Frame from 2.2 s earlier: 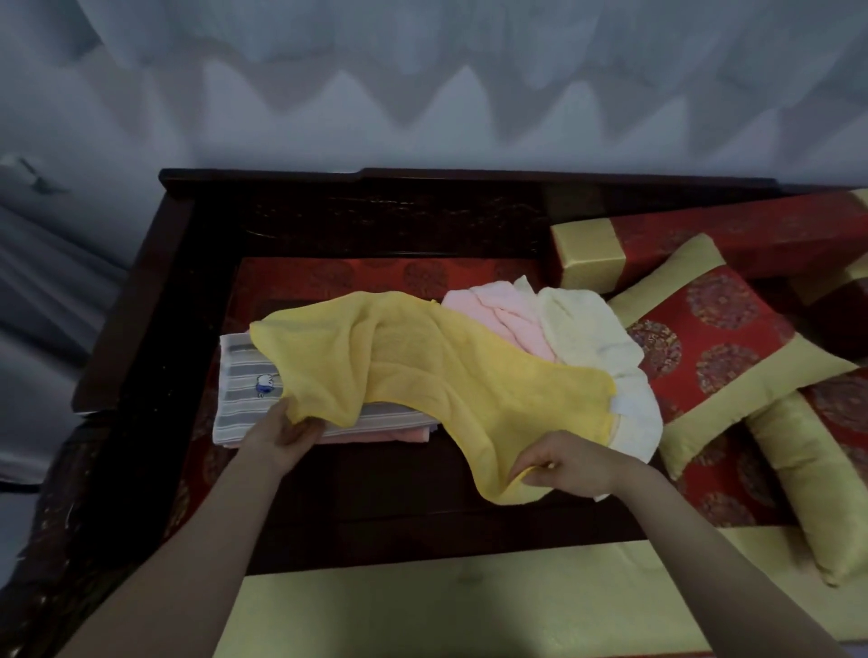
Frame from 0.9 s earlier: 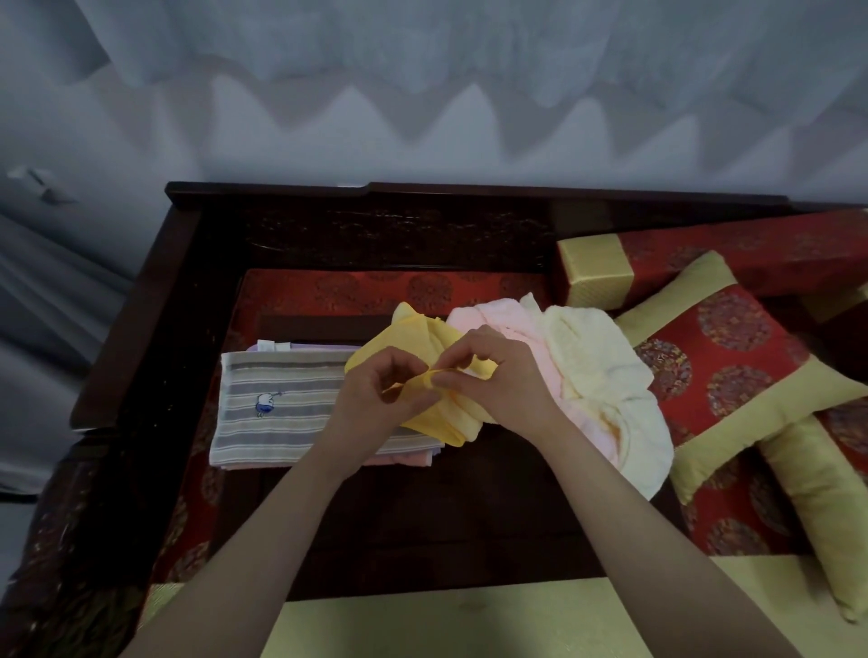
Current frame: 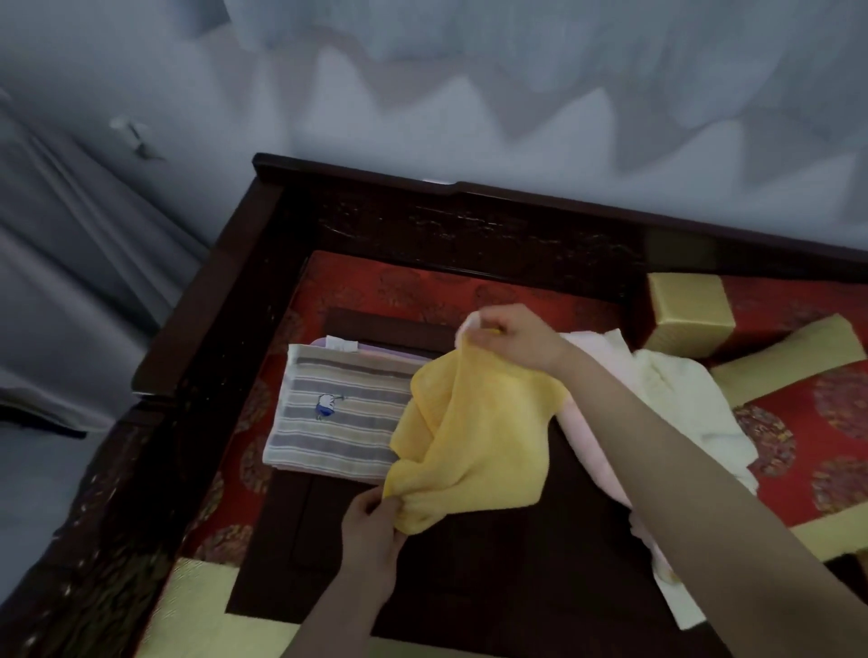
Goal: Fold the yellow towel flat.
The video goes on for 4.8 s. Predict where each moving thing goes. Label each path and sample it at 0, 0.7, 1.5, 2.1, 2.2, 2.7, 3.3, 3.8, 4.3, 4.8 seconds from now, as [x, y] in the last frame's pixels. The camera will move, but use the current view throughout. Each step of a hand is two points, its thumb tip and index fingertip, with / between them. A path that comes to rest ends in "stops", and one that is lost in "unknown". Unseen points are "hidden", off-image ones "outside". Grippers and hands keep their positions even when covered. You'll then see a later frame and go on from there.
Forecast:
yellow towel: [475, 434] [461, 433] [528, 368] [831, 188] [830, 201] [730, 279] [600, 516] [524, 437] [496, 425] [494, 409]
left hand: [398, 498]/[396, 487] [397, 494]/[395, 485] [396, 361]/[422, 332] [493, 62]/[526, 37] [485, 58]/[517, 29] [459, 21]/[496, 31] [345, 487]/[358, 480] [399, 366]/[406, 356] [412, 389]/[396, 393] [410, 374]/[403, 352]
right hand: [467, 340]/[461, 346] [440, 359]/[440, 348] [589, 272]/[602, 261] outside outside outside [709, 505]/[725, 508] [619, 411]/[617, 416] [577, 426]/[586, 447] [560, 418]/[566, 419]

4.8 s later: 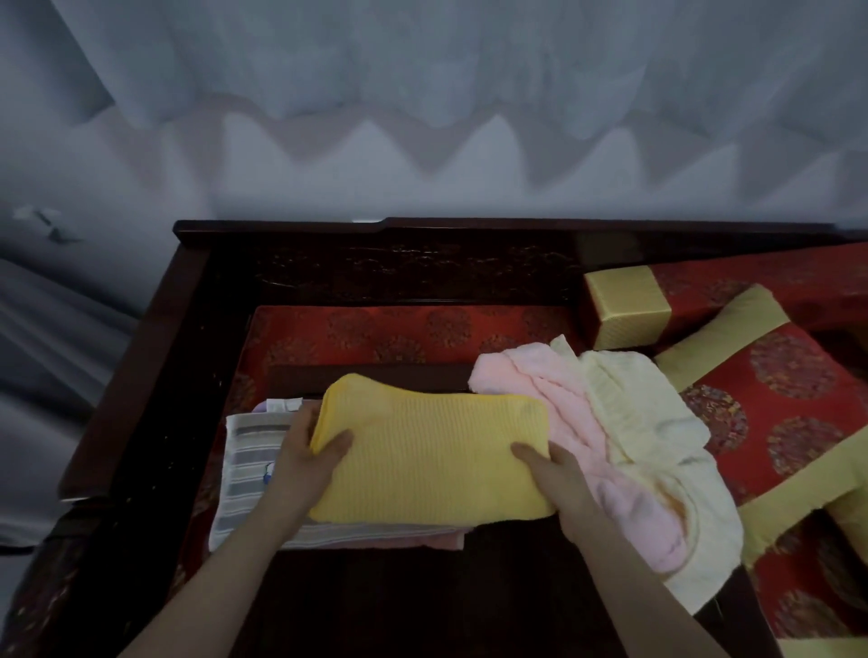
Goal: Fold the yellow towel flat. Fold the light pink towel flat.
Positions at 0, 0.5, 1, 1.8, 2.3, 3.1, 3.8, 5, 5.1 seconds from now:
yellow towel: [431, 454] [352, 475] [348, 459] stops
light pink towel: [576, 441] [576, 441] [576, 441] [688, 504] [836, 482] [775, 347] [852, 385] [774, 560] [736, 528]
left hand: [350, 429]/[340, 406] [272, 474]/[257, 448] [452, 429]/[460, 412] [548, 448]/[546, 428] [603, 348]/[618, 340] [457, 242]/[408, 226] [545, 214]/[548, 196] [535, 433]/[542, 422] [546, 421]/[551, 403]
right hand: [514, 441]/[521, 440] [446, 456]/[471, 456] [616, 465]/[621, 460] [595, 512]/[603, 525] [689, 375]/[649, 383] outside outside [726, 491]/[711, 486] [700, 464]/[685, 451]

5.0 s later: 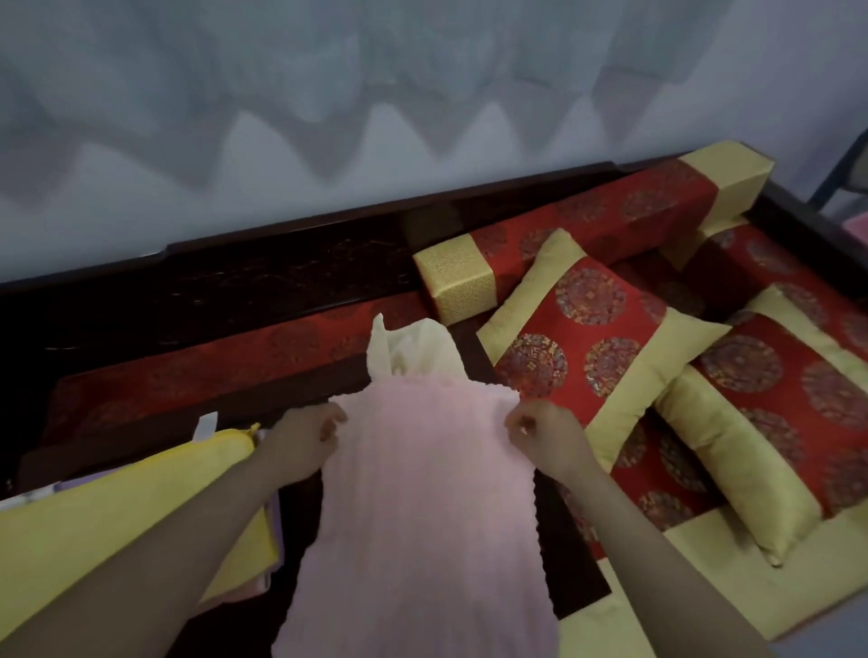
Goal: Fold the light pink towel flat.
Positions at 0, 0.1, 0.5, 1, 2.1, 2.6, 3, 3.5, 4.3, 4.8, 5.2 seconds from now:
light pink towel: [427, 516] [427, 500] [430, 479] [433, 469] [384, 391] [425, 383] [434, 473] [433, 421] [423, 404] [146, 424] [25, 572]
left hand: [327, 435]/[339, 421] [343, 418]/[354, 397] [363, 425]/[353, 405] [354, 385]/[347, 386] [154, 349]/[140, 318] [205, 448]/[255, 415] [319, 526]/[330, 529] [341, 358]/[329, 363] [358, 388]/[332, 386] [42, 415]/[29, 426] outside
right hand: [516, 434]/[505, 434] [503, 413]/[492, 405] [502, 411]/[504, 401] [507, 387]/[511, 386] [642, 267]/[629, 245] [647, 344]/[623, 333] [565, 507]/[559, 502] [516, 365]/[529, 361] [518, 393]/[531, 390] [343, 357]/[315, 334] [194, 530]/[200, 465]

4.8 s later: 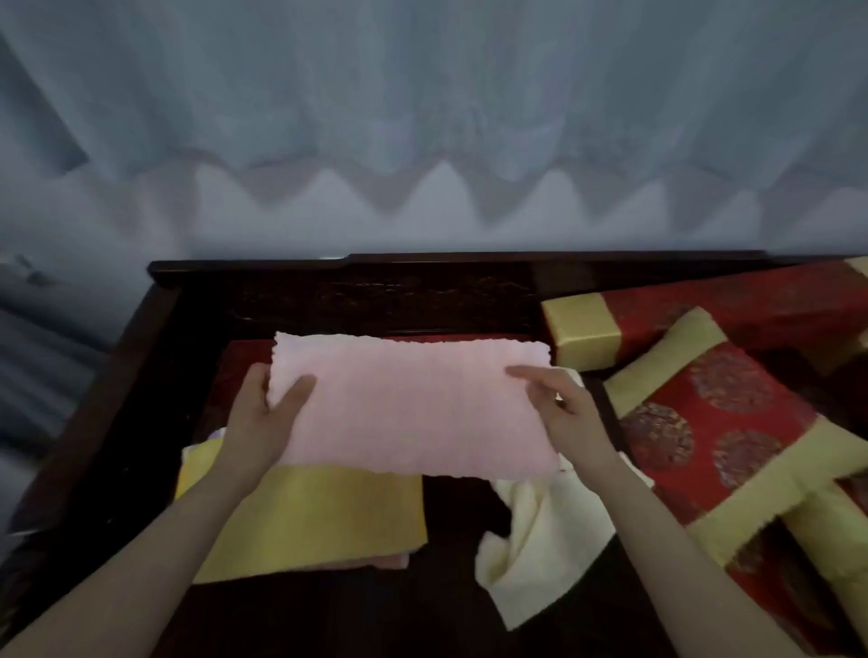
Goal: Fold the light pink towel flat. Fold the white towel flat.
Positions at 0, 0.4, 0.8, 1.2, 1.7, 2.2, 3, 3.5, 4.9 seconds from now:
light pink towel: [414, 404] [295, 487] stops
cream white towel: [549, 522] [549, 522] [549, 522] [534, 501] [553, 538] [659, 487] [658, 452] [619, 372] [560, 547]
left hand: [309, 376]/[295, 382] [190, 485]/[168, 501] [181, 457]/[150, 437] [460, 503]/[453, 493] [499, 547]/[480, 547] [512, 457]/[528, 444] [527, 457]/[502, 374] [430, 274]/[420, 263] [474, 412]/[470, 393]
right hand: [531, 387]/[512, 362] [365, 499]/[373, 445] [447, 449]/[464, 420] [526, 544]/[539, 508] [567, 519]/[560, 528] [674, 369]/[618, 354] [792, 244]/[754, 258] [778, 227]/[781, 245] [619, 442]/[621, 433]

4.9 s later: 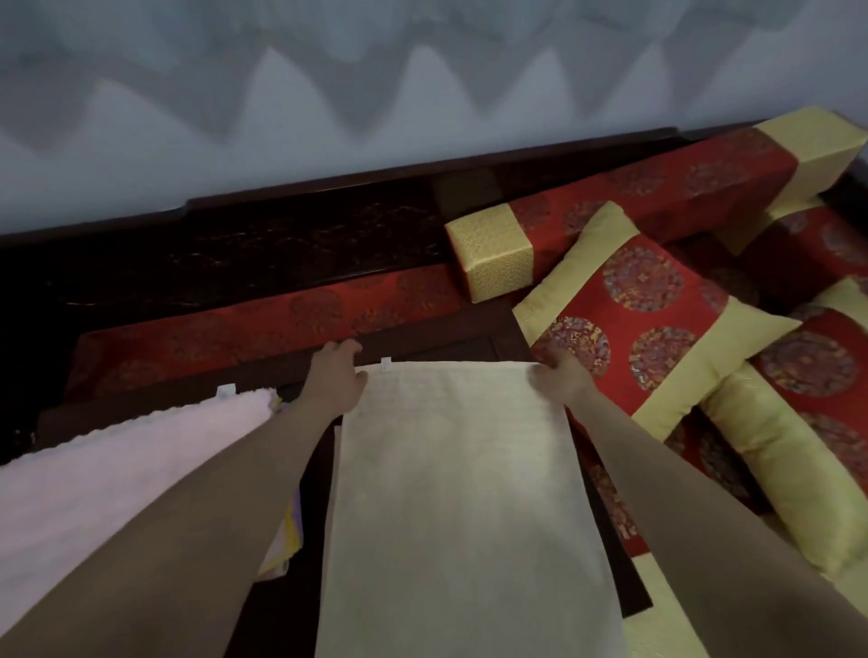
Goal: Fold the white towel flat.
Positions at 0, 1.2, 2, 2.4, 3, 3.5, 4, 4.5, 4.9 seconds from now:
cream white towel: [461, 509] [465, 526] [489, 275] [453, 265] [487, 375] [475, 530] [459, 496] [466, 485] [15, 457]
left hand: [362, 368]/[357, 346] [366, 433]/[359, 427] [324, 279]/[296, 260] [262, 215]/[222, 207] [265, 330]/[223, 314] [349, 484]/[347, 487] [348, 450]/[313, 446] [382, 457]/[357, 442] [9, 367]/outside
right hand: [533, 369]/[537, 358] [549, 444]/[556, 439] [658, 246]/[673, 238] [660, 216]/[672, 206] [716, 313]/[727, 303] [616, 485]/[611, 482] [547, 418]/[568, 408] [542, 447]/[554, 426] [361, 337]/[399, 216]

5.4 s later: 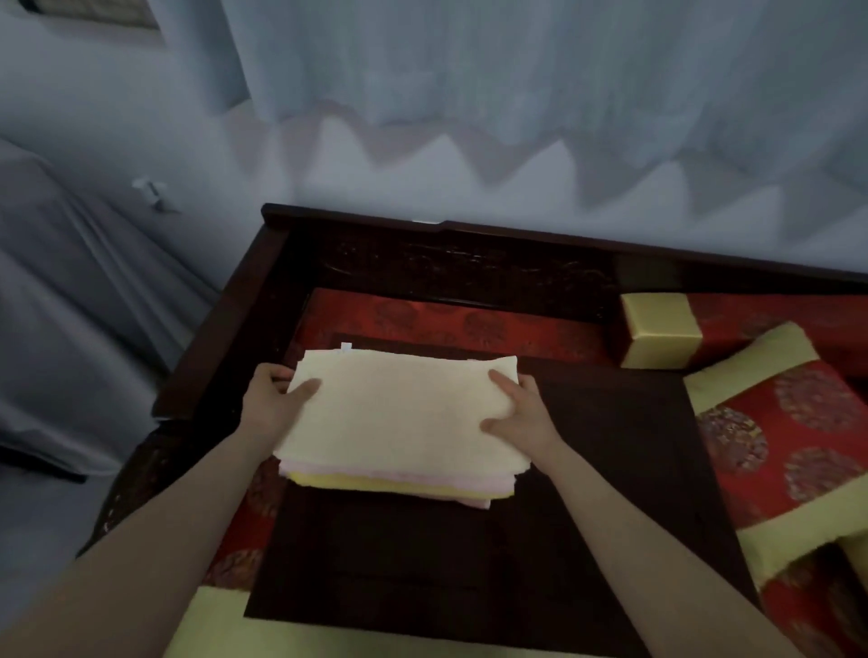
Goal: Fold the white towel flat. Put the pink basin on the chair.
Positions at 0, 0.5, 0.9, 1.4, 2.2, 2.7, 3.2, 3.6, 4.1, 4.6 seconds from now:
cream white towel: [404, 414] [413, 417] [409, 448] hidden hidden hidden hidden hidden hidden hidden
left hand: [319, 382]/[291, 377] [340, 368]/[316, 340] [701, 402]/[675, 339] outside outside outside outside outside outside outside
right hand: [482, 425]/[491, 374] [502, 401]/[534, 360] outside outside outside outside outside outside outside outside

